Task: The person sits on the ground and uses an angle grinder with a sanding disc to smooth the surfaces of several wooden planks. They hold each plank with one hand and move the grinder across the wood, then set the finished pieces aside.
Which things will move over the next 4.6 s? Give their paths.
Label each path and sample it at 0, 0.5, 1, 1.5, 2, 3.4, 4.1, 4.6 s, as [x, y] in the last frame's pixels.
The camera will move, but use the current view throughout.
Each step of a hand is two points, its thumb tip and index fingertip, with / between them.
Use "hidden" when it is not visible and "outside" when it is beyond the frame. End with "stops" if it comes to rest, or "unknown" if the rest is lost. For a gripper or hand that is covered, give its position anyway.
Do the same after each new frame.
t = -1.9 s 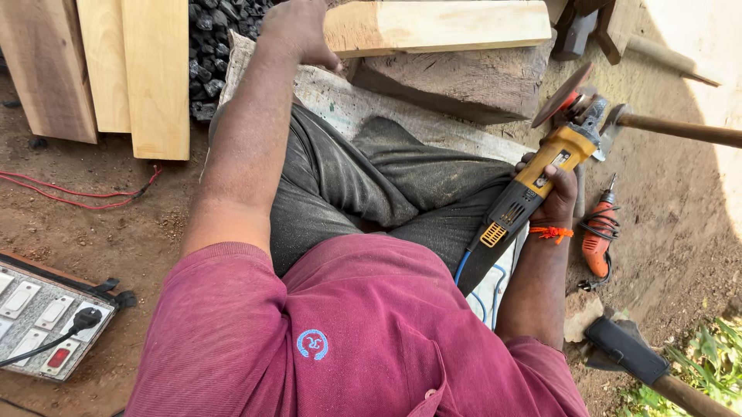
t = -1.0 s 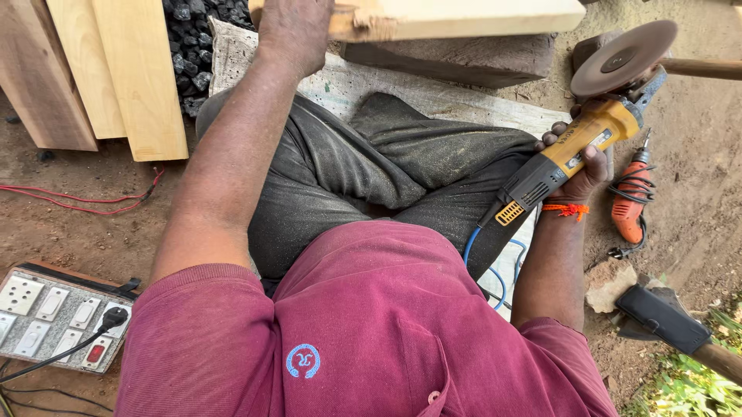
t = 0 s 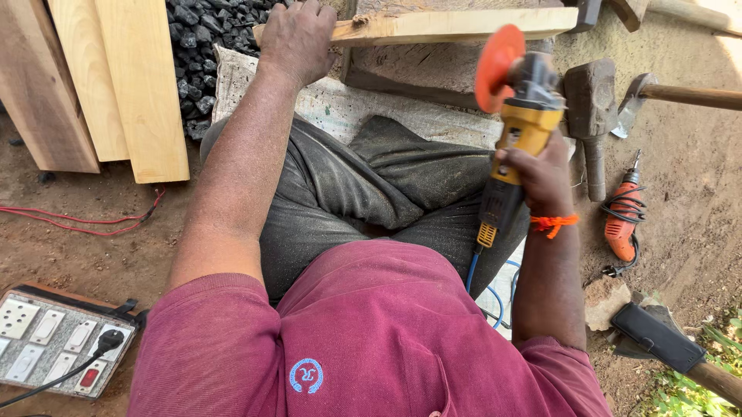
yellow angle grinder: [518, 145] [483, 94] [474, 81] [541, 71] [585, 87] [515, 94] [597, 111] [563, 144]
pale tapered wooden plank: [417, 28] [397, 28] [389, 29] [417, 29] [417, 32] [403, 30] [407, 23] outside
left hand: [327, 54]/[319, 21] [335, 75]/[312, 21] [333, 74]/[317, 24] [330, 75]/[316, 24] [327, 79]/[311, 24] [313, 80]/[319, 27] [291, 60]/outside [388, 36]/outside
right hand: [504, 154]/[518, 116] [461, 119]/[488, 71] [452, 106]/[480, 58] [516, 93]/[536, 57] [562, 96]/[578, 75] [497, 112]/[519, 67] [581, 113]/[590, 91] [575, 144]/[559, 116]

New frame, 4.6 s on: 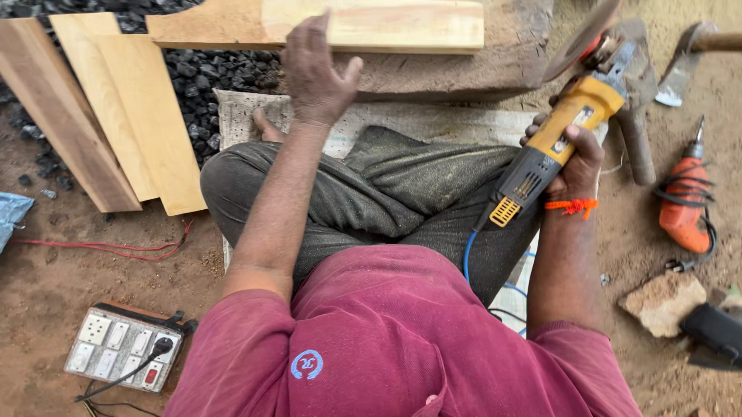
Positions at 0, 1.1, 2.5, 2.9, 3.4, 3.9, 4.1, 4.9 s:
yellow angle grinder: [563, 130] [532, 136] [500, 200] [392, 103] [341, 98] [546, 169] [557, 225] [522, 235]
pale tapered wooden plank: [319, 24] [326, 24] [19, 166] stops
left hand: [358, 61]/[326, 3] [365, 83]/[314, 30] [199, 115]/[168, 96] [302, 135]/[277, 116] [333, 142]/[311, 121] [312, 91]/[286, 66] [305, 97]/[275, 76] outside
right hand: [573, 128]/[556, 99] [537, 139]/[522, 117] [529, 207]/[528, 177] [385, 117]/[395, 74] [321, 94]/[338, 37] [536, 177]/[528, 145] [558, 231]/[551, 205] [534, 245]/[518, 199]

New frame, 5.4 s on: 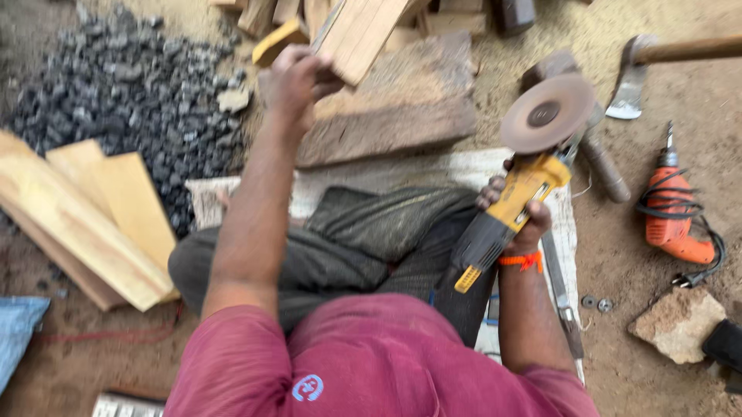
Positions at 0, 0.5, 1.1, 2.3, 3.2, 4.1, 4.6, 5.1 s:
yellow angle grinder: [518, 203] [518, 179] [513, 175] [494, 164] [433, 128] [398, 135] [411, 146] [415, 141]
brown saw-marked wooden plank: [369, 25] [284, 121] [332, 119] [285, 130] [338, 116] [310, 116] stops
left hand: [320, 59]/[317, 54] [260, 158]/[241, 148] [263, 166]/[258, 135] [222, 165]/[240, 155] [263, 141]/[263, 135] [244, 140]/[248, 136] [259, 136]/[257, 133] unknown
right hand: [534, 205]/[510, 162] [531, 188]/[508, 152] [521, 176]/[502, 138] [494, 171]/[481, 147] [420, 156]/[437, 107] [382, 158]/[389, 115] [399, 164]/[400, 124] [403, 164]/[407, 123]

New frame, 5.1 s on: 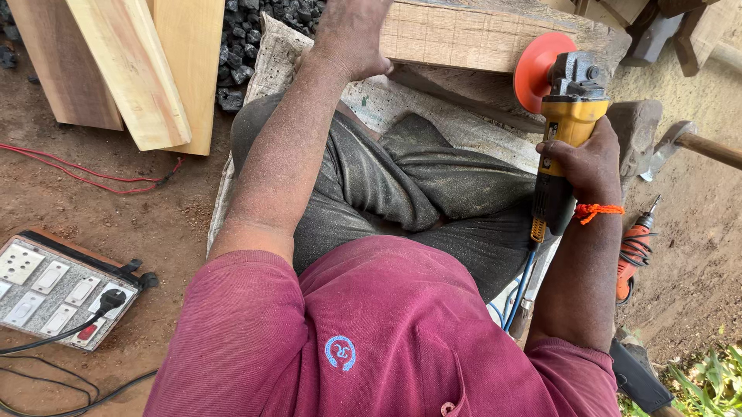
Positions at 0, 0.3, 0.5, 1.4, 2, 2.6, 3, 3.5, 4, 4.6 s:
yellow angle grinder: [566, 137] [554, 124] [526, 92] [597, 182] [539, 108] [583, 126] [585, 169] [574, 186] [586, 186] [583, 190]
brown saw-marked wooden plank: [464, 35] [467, 35] [445, 22] [500, 49] [452, 43] [465, 37] [461, 29] outside outside outside
right hand: [541, 148]/[566, 116] [527, 137]/[552, 103] [508, 116]/[538, 72] [575, 182]/[606, 153] [517, 126]/[538, 93] [559, 129]/[569, 99] [587, 169]/[587, 143] [581, 190]/[568, 161] [598, 189]/[585, 157] [596, 195]/[583, 158]

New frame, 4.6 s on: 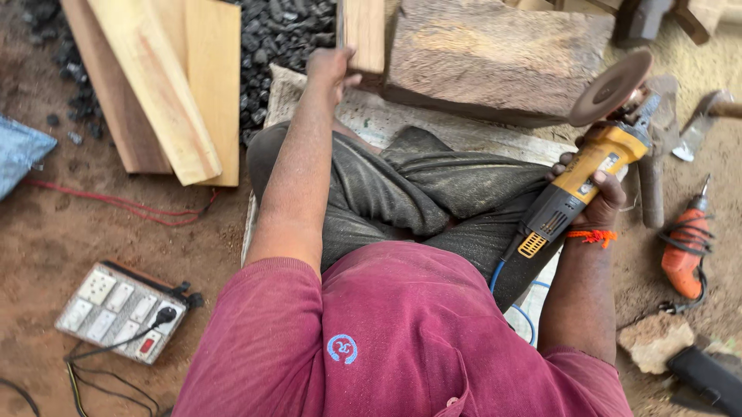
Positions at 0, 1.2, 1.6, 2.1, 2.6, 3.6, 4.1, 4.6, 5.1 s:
yellow angle grinder: [586, 174] [604, 185] [598, 181] [580, 169] [540, 121] [514, 113] [492, 107] [489, 107] [477, 84]
brown saw-marked wooden plank: [363, 29] [372, 69] stops
short pinkish wooden plank: hidden hidden [467, 53] [459, 70] [453, 70] [475, 57] stops
left hand: [351, 44]/[342, 51] outside [390, 69]/[396, 48] [391, 98]/[372, 40] [393, 97]/[370, 52] [507, 106]/[515, 116] [493, 105]/[502, 104] [480, 98]/[489, 92] [475, 74]/[481, 83]
right hand: [598, 176]/[580, 144] [622, 193]/[598, 156] [616, 184]/[593, 149] [573, 164]/[582, 136] [523, 138]/[554, 97] [497, 130]/[517, 87] [483, 126]/[501, 83] [462, 119]/[479, 74] [469, 97]/[483, 56]

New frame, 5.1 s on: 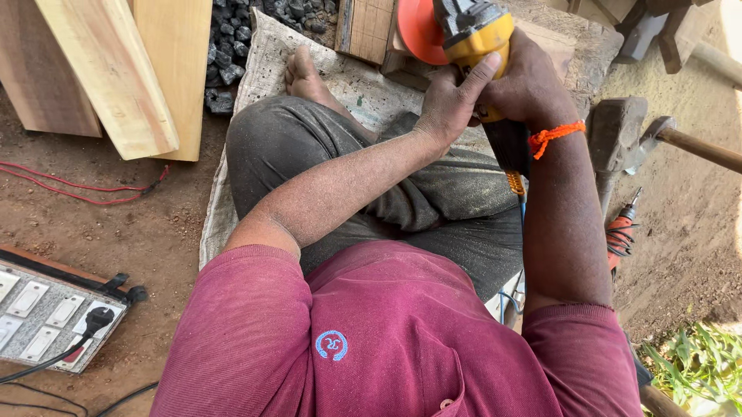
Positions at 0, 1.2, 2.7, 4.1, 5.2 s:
yellow angle grinder: [486, 72] [514, 100] [571, 107] [542, 108] [600, 158]
short pinkish wooden plank: [487, 37] [487, 37] [470, 39] [459, 34] [473, 39]
left hand: [494, 62]/[488, 70] [513, 102]/[504, 116] [402, 39]/outside [401, 36]/outside [416, 73]/[412, 40]
right hand: [474, 84]/[495, 40] [496, 111]/[519, 74] [553, 118]/[575, 93] [530, 129]/[555, 94] [580, 156]/[608, 125]

